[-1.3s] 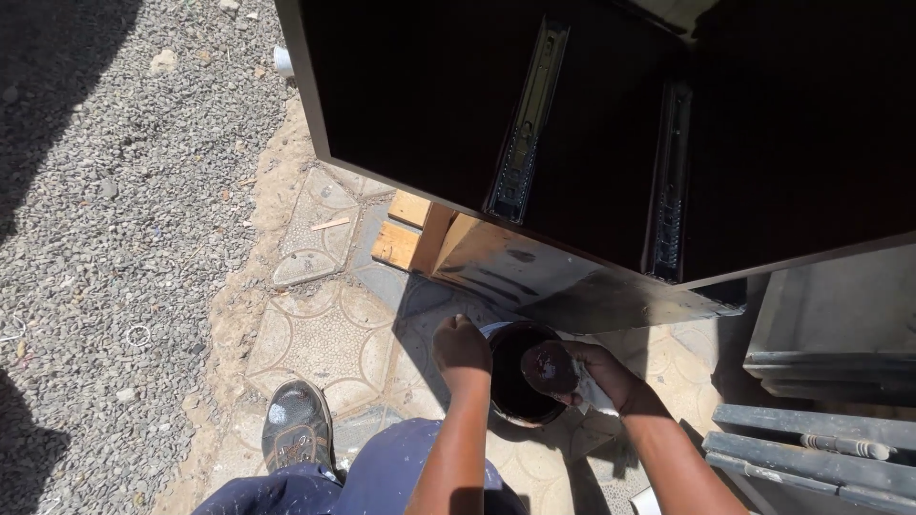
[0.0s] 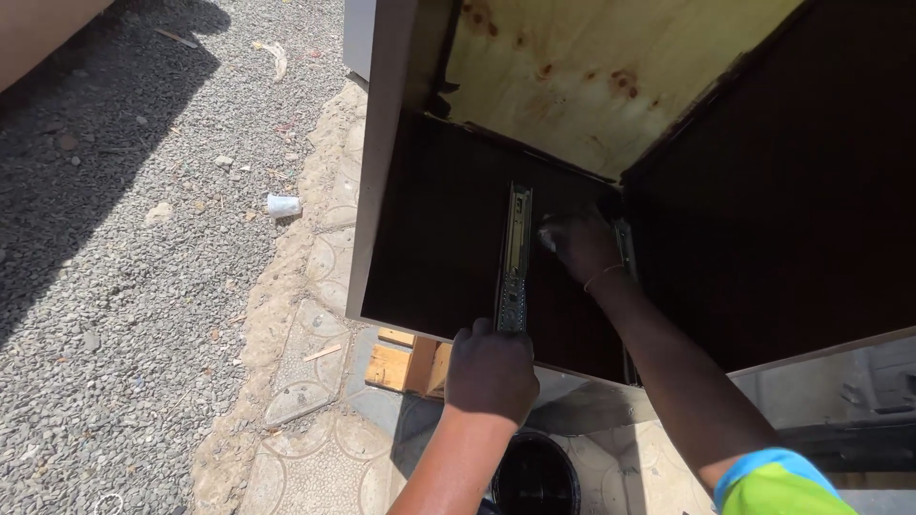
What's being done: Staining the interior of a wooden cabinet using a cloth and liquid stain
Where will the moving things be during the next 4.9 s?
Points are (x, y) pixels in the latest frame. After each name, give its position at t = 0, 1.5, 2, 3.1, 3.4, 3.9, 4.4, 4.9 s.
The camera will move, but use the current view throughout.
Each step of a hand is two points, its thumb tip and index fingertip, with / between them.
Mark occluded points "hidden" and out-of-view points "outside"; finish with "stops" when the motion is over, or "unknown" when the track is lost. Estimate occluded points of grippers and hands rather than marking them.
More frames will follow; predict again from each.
stain-soaked white cloth pad: (550, 236) (548, 194) (547, 336) (552, 336) (547, 384) (478, 363) (637, 403) (669, 423)
left hand: (517, 363)/(521, 362) (505, 346)/(522, 334) (502, 341)/(519, 320) (482, 307)/(497, 286) (465, 327)/(474, 298) (430, 340)/(430, 327) (483, 349)/(490, 334) (484, 346)/(493, 330)
right hand: (550, 230)/(541, 227) (550, 194)/(553, 199) (543, 321)/(538, 315) (542, 319)/(547, 319) (549, 398)/(551, 382) (476, 375)/(472, 375) (629, 410)/(635, 411) (668, 424)/(684, 432)

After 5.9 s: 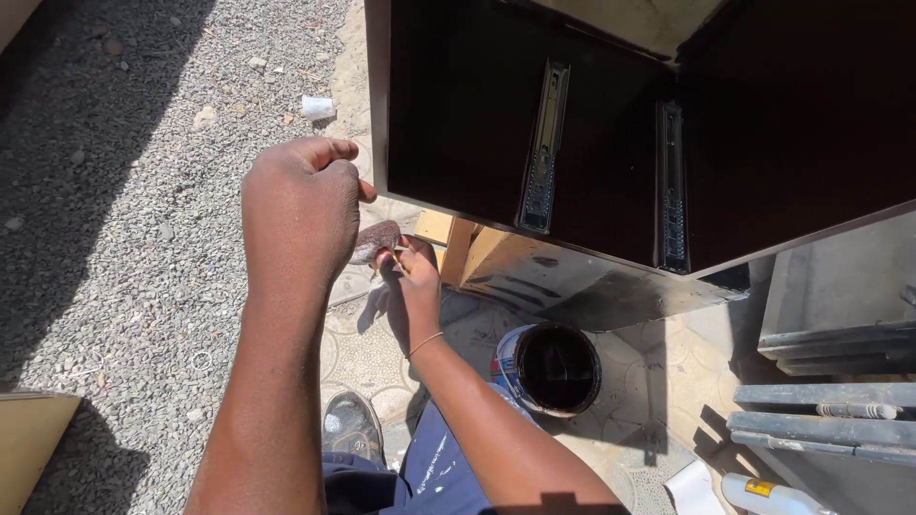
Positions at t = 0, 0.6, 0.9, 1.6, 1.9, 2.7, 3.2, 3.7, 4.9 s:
stain-soaked white cloth pad: (378, 246) (397, 230) (432, 237) (605, 301) (694, 320) (553, 370) (554, 374) (555, 377) (552, 394)
left hand: (342, 180)/(361, 154) (363, 181)/(381, 164) (382, 182)/(400, 165) (515, 234)/(525, 239) (571, 286)/(567, 293) (561, 333)/(542, 342) (536, 317)/(529, 320) (525, 323)/(511, 338) (528, 327)/(518, 335)
right hand: (386, 255)/(388, 242) (390, 227)/(395, 206) (431, 232)/(437, 215) (602, 301)/(601, 293) (700, 325)/(707, 314) (548, 368)/(554, 355) (536, 359)/(537, 362) (551, 364)/(551, 367) (545, 372)/(547, 379)

